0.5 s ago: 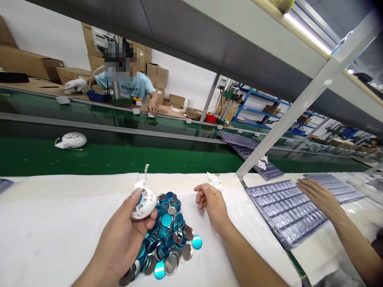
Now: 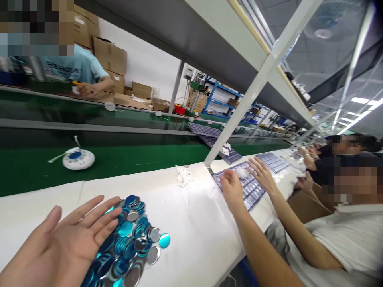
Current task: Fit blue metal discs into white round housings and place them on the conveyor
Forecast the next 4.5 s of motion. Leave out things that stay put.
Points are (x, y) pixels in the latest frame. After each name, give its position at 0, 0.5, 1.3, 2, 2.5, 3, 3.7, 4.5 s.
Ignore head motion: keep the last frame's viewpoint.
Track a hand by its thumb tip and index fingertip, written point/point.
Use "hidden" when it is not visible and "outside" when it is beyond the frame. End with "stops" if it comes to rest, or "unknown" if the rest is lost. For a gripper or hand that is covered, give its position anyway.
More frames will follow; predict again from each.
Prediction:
white round housing: (241, 172) (244, 167) (136, 230) (137, 236) (136, 239) (124, 271) (82, 237) (76, 155)
blue metal disc: hidden hidden (169, 238) (140, 251) (148, 242) (125, 283) (81, 235) hidden

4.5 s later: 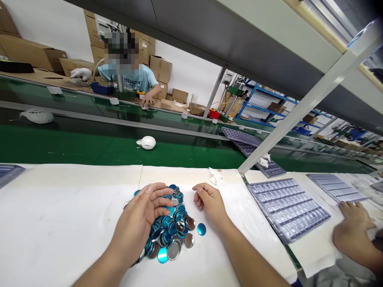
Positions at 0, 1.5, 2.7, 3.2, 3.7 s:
white round housing: hidden (296, 181) (177, 210) (173, 212) hidden
blue metal disc: (201, 229) (201, 229) (190, 222) (184, 219) (184, 218)
left hand: (154, 183)/(165, 185) (166, 195)/(170, 202) (172, 200)/(175, 203) (174, 202)/(176, 197) unknown
right hand: (196, 188)/(193, 191) (287, 176)/(298, 176) (193, 227)/(196, 225) (184, 220)/(186, 219) (183, 218)/(185, 214)

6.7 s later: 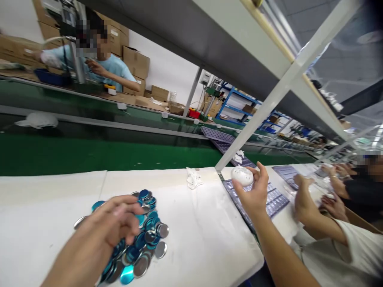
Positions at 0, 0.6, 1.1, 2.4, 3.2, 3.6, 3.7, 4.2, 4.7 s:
white round housing: (242, 176) (116, 207) (114, 209) (132, 218) (127, 233) (129, 227) (111, 214) (88, 178) (98, 140)
white round housing: hidden hidden hidden hidden hidden (244, 184) (244, 184) (248, 177) (126, 228)
blue metal disc: hidden hidden (164, 226) (151, 225) (138, 245) (128, 232) (99, 217) hidden hidden
left hand: (127, 209)/(133, 201) (108, 203)/(128, 204) (109, 202)/(126, 205) (137, 219)/(138, 200) (130, 240)/(141, 209) (125, 220)/(138, 203) (114, 211)/(118, 194) (64, 186)/(93, 181) (128, 204)/(142, 210)
right hand: (231, 177)/(257, 163) (169, 210)/(165, 203) (163, 232)/(165, 231) (151, 220)/(158, 216) (139, 253)/(131, 224) (161, 207)/(153, 196) (213, 177)/(216, 169) (242, 175)/(252, 172) (146, 231)/(153, 194)

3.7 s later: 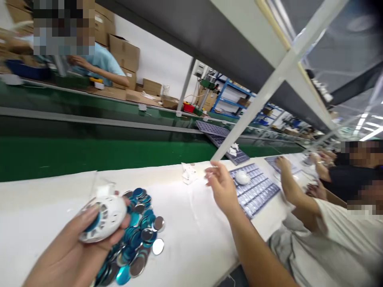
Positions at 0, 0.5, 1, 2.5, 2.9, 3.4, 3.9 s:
white round housing: (104, 218) (76, 181) (84, 139) stops
white round housing: (242, 178) (245, 171) (119, 233) (121, 222) (112, 228) (124, 227) (125, 244)
blue metal disc: hidden hidden hidden (142, 232) (144, 229) (147, 225) (140, 252)
left hand: (107, 214)/(112, 195) (51, 190)/(84, 183) (123, 205)/(137, 211) (130, 213)/(129, 201) (132, 212)/(137, 206) (148, 229)/(141, 202) (132, 243)/(143, 212)
right hand: (210, 173)/(213, 165) (238, 170)/(248, 166) (143, 233)/(148, 194) (149, 233)/(141, 231) (151, 227)/(141, 226) (146, 225)/(153, 206) (137, 258)/(131, 222)

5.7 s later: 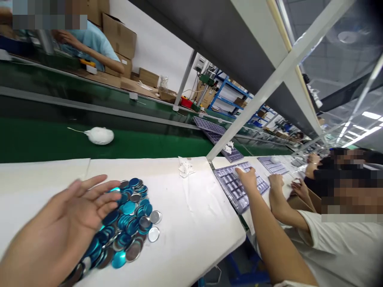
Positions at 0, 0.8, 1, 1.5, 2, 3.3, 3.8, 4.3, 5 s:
white round housing: (100, 136) (100, 136) (100, 136) (100, 136) (100, 136) hidden (49, 137) (85, 230) (61, 257)
white round housing: (244, 169) (108, 200) (115, 198) (122, 200) (129, 204) (159, 179) (159, 174) (157, 177) (136, 166)
blue metal disc: hidden hidden (155, 215) (158, 196) (139, 214) (161, 183) (159, 180) hidden hidden
left hand: (96, 185)/(110, 180) (104, 191)/(124, 201) (109, 192)/(128, 205) (121, 194)/(127, 188) (131, 200)/(135, 206) unknown
right hand: (239, 166)/(245, 164) (158, 228)/(154, 224) (155, 223)/(154, 219) (156, 197)/(155, 193) (142, 215)/(134, 210) (159, 172)/(160, 171) (157, 167)/(160, 166) (151, 168)/(154, 169) (72, 236)/(78, 268)

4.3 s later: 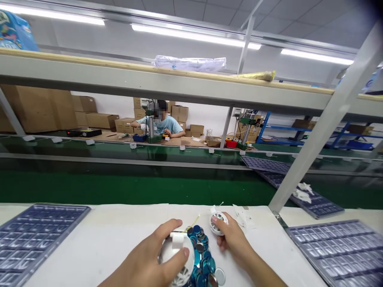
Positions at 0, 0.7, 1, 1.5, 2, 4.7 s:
white round housing: (177, 260) (168, 277) outside outside outside (141, 193)
white round housing: (218, 223) (201, 209) stops
left hand: (161, 269)/(184, 255) (171, 277)/(180, 244) outside/(175, 268) outside outside/(181, 281) unknown
right hand: (213, 212)/(214, 213) (185, 255)/(185, 285) (179, 272)/outside outside/(160, 252) (194, 273)/(178, 262) (311, 221)/(342, 216)

